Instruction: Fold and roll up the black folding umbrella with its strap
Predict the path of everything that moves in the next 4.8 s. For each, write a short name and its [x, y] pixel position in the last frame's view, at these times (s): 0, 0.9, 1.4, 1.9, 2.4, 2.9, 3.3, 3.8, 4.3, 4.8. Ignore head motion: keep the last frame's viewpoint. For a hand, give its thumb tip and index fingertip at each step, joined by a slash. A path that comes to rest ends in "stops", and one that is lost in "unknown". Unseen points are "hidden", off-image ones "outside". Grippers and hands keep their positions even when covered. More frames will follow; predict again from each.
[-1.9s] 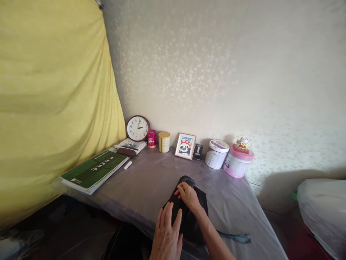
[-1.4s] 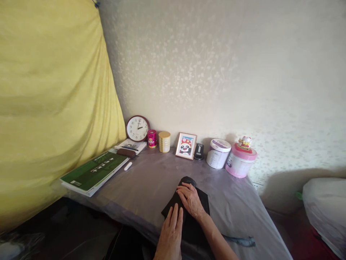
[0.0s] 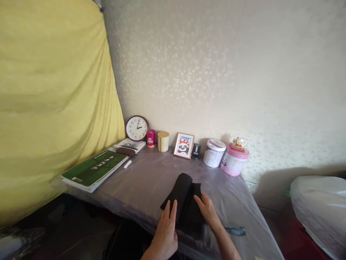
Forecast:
left hand: [169, 235]/[175, 201] [168, 231]/[169, 197] [168, 233]/[168, 202] [167, 231]/[167, 205] [168, 229]/[168, 205] [167, 227]/[168, 204] [167, 228]/[168, 204] [166, 228]/[167, 204] [167, 226]/[166, 204] [167, 227]/[163, 199]
right hand: [195, 194]/[194, 194] [174, 188]/[172, 189] [172, 193]/[168, 194] [176, 181]/[172, 183] [199, 179]/[197, 178] [198, 198]/[197, 196] [185, 188]/[186, 184] [173, 189]/[173, 186] [172, 189]/[171, 185] [171, 190]/[169, 188]

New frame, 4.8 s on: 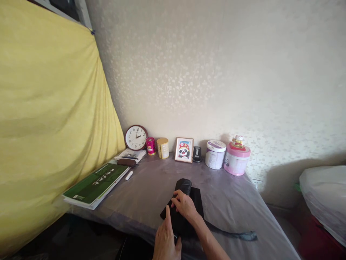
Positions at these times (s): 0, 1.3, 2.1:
right hand: [174, 199]/[172, 196] [189, 180]/[186, 178] [190, 198]/[192, 191]

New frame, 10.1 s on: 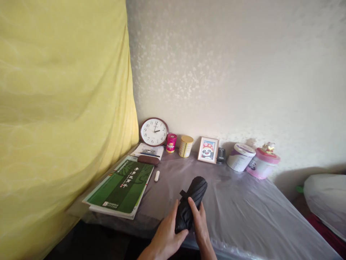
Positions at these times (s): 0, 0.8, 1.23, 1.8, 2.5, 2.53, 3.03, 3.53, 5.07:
black folding umbrella: [190, 203] [186, 198] [185, 198] [183, 200] [184, 200] [184, 200] [185, 202] [179, 198] [193, 198]
right hand: [190, 199]/[190, 196] [190, 202]/[188, 204] [183, 194]/[181, 197] [186, 185]/[183, 185] [195, 194]/[190, 193] [197, 194]/[193, 192] [209, 200]/[206, 197] [211, 201]/[206, 197] unknown

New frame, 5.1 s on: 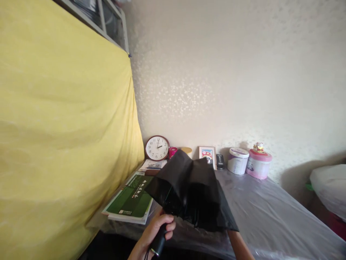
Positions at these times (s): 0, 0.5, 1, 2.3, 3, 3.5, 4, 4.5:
black folding umbrella: [189, 191] [192, 197] [195, 202] [198, 206] stops
left hand: [173, 217]/[170, 214] [179, 220]/[179, 215] [185, 224]/[184, 204] [187, 245]/[188, 212] [194, 238]/[192, 207] [187, 229]/[191, 209] [193, 242]/[190, 210] [189, 240]/[188, 208]

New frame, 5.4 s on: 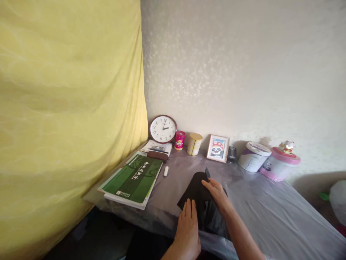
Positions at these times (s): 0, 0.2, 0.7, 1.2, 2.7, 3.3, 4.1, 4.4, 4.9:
left hand: [193, 239]/[193, 202] [194, 238]/[192, 202] [190, 234]/[190, 205] [190, 232]/[188, 208] [196, 232]/[194, 201] [191, 232]/[194, 202] [191, 227]/[192, 200] [191, 228]/[193, 201] [192, 233]/[192, 202]
right hand: [202, 180]/[200, 180] [195, 180]/[194, 181] [194, 181]/[194, 179] [192, 182]/[192, 180] [206, 175]/[203, 174] [235, 209]/[230, 203] [233, 199]/[229, 204] [225, 194]/[220, 199] [204, 177]/[201, 178]

